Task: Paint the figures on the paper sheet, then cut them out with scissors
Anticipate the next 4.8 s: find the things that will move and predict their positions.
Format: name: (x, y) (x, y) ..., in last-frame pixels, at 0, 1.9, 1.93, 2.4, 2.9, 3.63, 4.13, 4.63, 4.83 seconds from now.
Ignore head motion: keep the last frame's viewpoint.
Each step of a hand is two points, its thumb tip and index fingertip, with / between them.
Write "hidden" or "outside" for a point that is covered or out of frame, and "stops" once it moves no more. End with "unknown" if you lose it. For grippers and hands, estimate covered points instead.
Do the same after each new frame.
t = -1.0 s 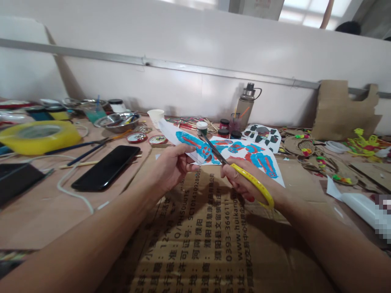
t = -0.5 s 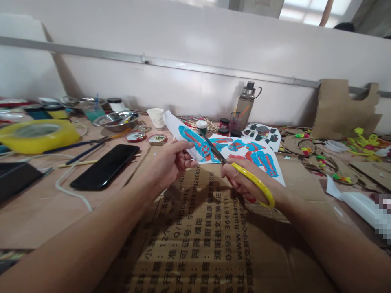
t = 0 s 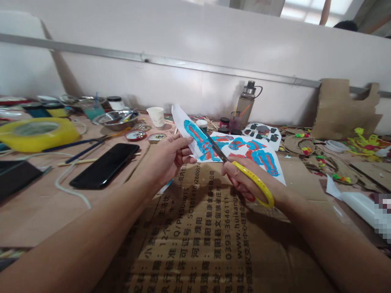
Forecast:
small paper piece with blue and red figure: (195, 138) (197, 137) (197, 137) (198, 138) (200, 139) (201, 138) (201, 140) (203, 143) (203, 143)
left hand: (196, 141)/(185, 143) (200, 143)/(191, 144) (200, 143)/(192, 144) (201, 145)/(191, 145) (204, 148)/(194, 148) (202, 139)/(194, 145) (201, 135)/(196, 151) stops

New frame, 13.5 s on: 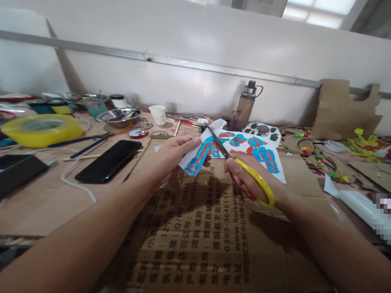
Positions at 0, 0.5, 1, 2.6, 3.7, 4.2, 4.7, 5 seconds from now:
small paper piece with blue and red figure: (203, 148) (207, 144) (204, 143) (197, 150) (197, 151) (197, 149) (198, 142) (200, 138)
left hand: (203, 140)/(207, 150) (204, 142)/(210, 152) (199, 139)/(202, 145) (196, 143)/(197, 147) (200, 144)/(199, 146) (196, 137)/(198, 143) unknown

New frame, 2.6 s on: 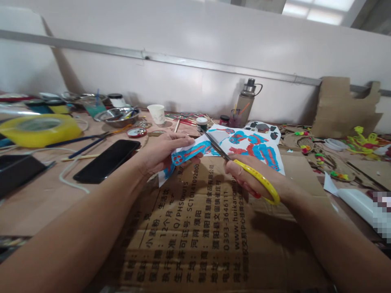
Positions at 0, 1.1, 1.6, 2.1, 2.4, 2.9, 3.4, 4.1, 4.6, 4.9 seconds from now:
small paper piece with blue and red figure: (195, 149) (195, 150) (195, 148) (197, 141) (198, 137) (197, 134) (196, 137) stops
right hand: (216, 165)/(235, 179) (216, 163)/(231, 177) (217, 163)/(236, 178) (221, 153)/(237, 173) (224, 150)/(238, 174) (222, 153)/(238, 176) (218, 162)/(234, 177) (219, 164)/(235, 180) (216, 167)/(235, 180) (216, 167)/(235, 181)

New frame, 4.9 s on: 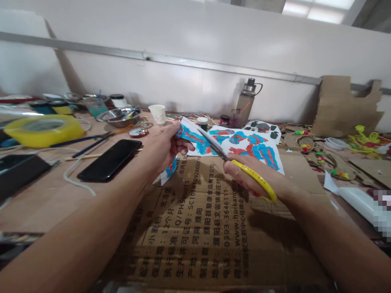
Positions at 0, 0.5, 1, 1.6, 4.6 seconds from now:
left hand: (182, 123)/(188, 134) (182, 124)/(187, 133) (183, 124)/(187, 133) (185, 124)/(188, 134) (196, 140)/(192, 140)
right hand: (216, 165)/(235, 179) (218, 162)/(234, 179) (216, 166)/(237, 181) (216, 167)/(236, 181) (213, 164)/(217, 180)

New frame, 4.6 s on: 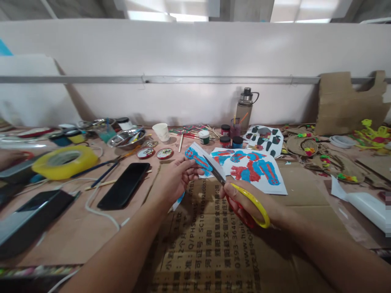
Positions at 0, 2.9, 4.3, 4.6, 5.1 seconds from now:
right hand: (217, 186)/(223, 199) (217, 188)/(229, 200) stops

